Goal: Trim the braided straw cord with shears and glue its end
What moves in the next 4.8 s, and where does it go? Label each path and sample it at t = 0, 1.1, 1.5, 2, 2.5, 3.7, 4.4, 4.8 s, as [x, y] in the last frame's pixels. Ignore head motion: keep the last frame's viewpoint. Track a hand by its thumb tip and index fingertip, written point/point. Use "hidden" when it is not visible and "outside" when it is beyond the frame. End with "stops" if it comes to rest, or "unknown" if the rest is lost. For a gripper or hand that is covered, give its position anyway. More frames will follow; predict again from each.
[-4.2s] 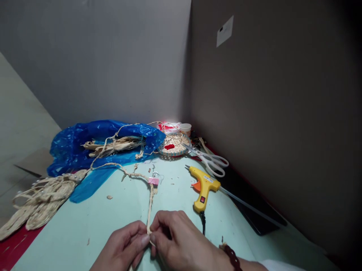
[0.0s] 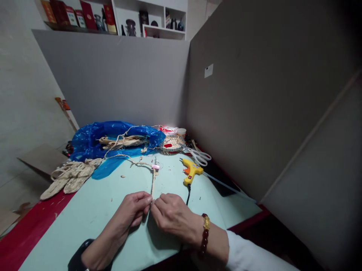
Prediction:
left hand: [156, 196]/[158, 195] [155, 203]/[153, 200] [154, 215]/[155, 211] [143, 220]/[154, 213] [156, 199]/[156, 199] [157, 200]/[158, 197] [157, 203]/[157, 205] [154, 205]/[152, 219]
right hand: [155, 209]/[154, 216] [148, 198]/[149, 195] [149, 196]/[151, 200] [148, 197]/[151, 203] [152, 199]/[149, 207] [152, 217]/[149, 224] [153, 199]/[153, 204] [157, 199]/[156, 205]

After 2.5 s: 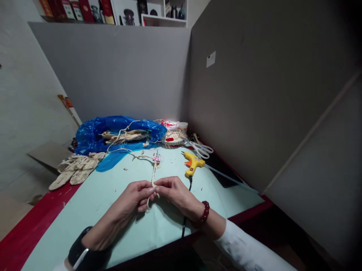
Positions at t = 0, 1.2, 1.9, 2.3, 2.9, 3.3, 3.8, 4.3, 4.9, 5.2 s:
left hand: [158, 189]/[157, 190] [159, 190]/[159, 188] [158, 193]/[158, 195] [155, 194]/[153, 208] [160, 214]/[165, 214] [155, 192]/[154, 196] [157, 192]/[158, 192] unknown
right hand: [153, 189]/[151, 196] [153, 205]/[151, 212] [154, 189]/[154, 194] [158, 189]/[157, 194] [156, 192]/[157, 195] [155, 189]/[158, 191] [157, 192]/[157, 196] [156, 195]/[157, 199] [159, 195]/[159, 201] [153, 200]/[154, 209]

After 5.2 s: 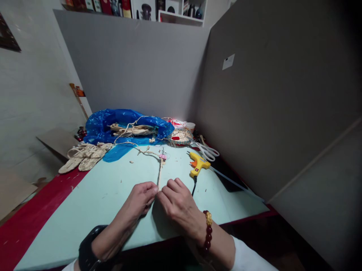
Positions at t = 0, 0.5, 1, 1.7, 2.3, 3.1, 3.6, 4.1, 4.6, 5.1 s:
left hand: [164, 190]/[163, 187] [162, 187]/[162, 187] [160, 187]/[160, 195] [157, 207]/[165, 204] [158, 188]/[158, 193] [162, 191]/[162, 191] [163, 190]/[162, 187] [162, 191]/[162, 189] [162, 191]/[162, 194] [153, 193]/[156, 203]
right hand: [159, 194]/[159, 204] [162, 191]/[158, 187] [162, 188]/[159, 193] [162, 190]/[159, 196] [162, 189]/[159, 194] [164, 193]/[161, 199] [165, 192]/[163, 196] [159, 203]/[156, 210] [159, 189]/[158, 199] [161, 192]/[159, 198]

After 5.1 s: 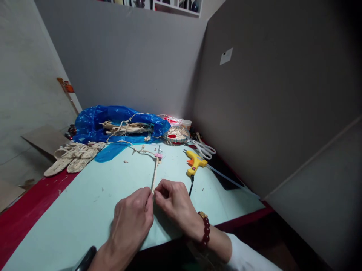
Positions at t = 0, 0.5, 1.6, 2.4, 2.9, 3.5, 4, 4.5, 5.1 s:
braided straw cord: [154, 173] [153, 176] [160, 168] [152, 159] [138, 160] [140, 155] [141, 151] [145, 133] [149, 123]
pink binder clip: [159, 155] [159, 155] [159, 155] [159, 155] [154, 156] [155, 150] [153, 150] [165, 138] [150, 133]
left hand: [149, 195]/[151, 205] [146, 207]/[155, 203] [166, 185]/[168, 187] [150, 170]/[148, 177] [131, 168]/[128, 181] [127, 162]/[127, 169] [130, 145]/[128, 143] [132, 130]/[131, 134] [145, 126]/[144, 124]
right hand: [157, 194]/[155, 201] [156, 195]/[151, 202] [162, 187]/[163, 192] [161, 174]/[155, 175] [154, 150]/[154, 147] [154, 144]/[154, 143] [153, 144]/[151, 144] [166, 134]/[165, 134] [155, 126]/[149, 126]

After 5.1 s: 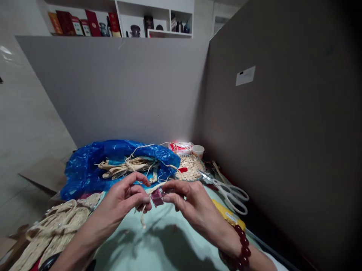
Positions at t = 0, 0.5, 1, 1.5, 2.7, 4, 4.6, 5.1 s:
braided straw cord: [156, 188] [156, 188] [155, 196] [155, 197] [159, 207] [153, 200] [158, 215] [168, 220]
pink binder clip: [157, 197] [158, 201] [157, 209] [153, 214] [152, 227] [144, 206] [120, 265] outside
left hand: [150, 193]/[148, 186] [151, 196]/[149, 193] [153, 205]/[152, 196] [153, 211]/[156, 192] [160, 208]/[158, 218] [151, 205]/[148, 191] [144, 224]/[140, 224] [155, 230]/[156, 223]
right hand: [165, 194]/[156, 196] [169, 196]/[158, 198] [163, 203]/[151, 203] [161, 208]/[153, 208] [155, 244]/[154, 217] [151, 232]/[155, 197] [179, 203]/[178, 209] [183, 209]/[181, 206]

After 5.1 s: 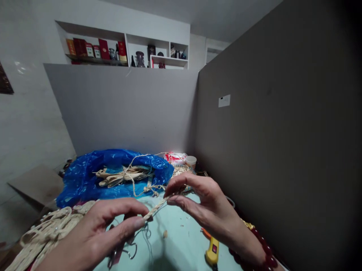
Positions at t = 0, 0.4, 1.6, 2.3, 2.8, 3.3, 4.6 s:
braided straw cord: [157, 208] [162, 202] [156, 188] [142, 183] [144, 193] [132, 207] hidden
pink binder clip: [116, 254] [164, 243] [143, 232] [128, 234] [134, 250] outside hidden
white-handled shears: [229, 202] [229, 202] [229, 202] [209, 194] [210, 192] [192, 193] [172, 229]
left hand: [147, 215]/[148, 215] [166, 201]/[163, 214] [156, 194]/[156, 198] [142, 188]/[140, 191] [145, 196]/[146, 204] [128, 212]/[130, 221] unknown
right hand: [168, 197]/[166, 195] [160, 196]/[161, 199] [224, 149]/[218, 148] [213, 202]/[214, 195] [217, 197]/[216, 193] [197, 199]/[191, 186] [183, 229]/[174, 207]

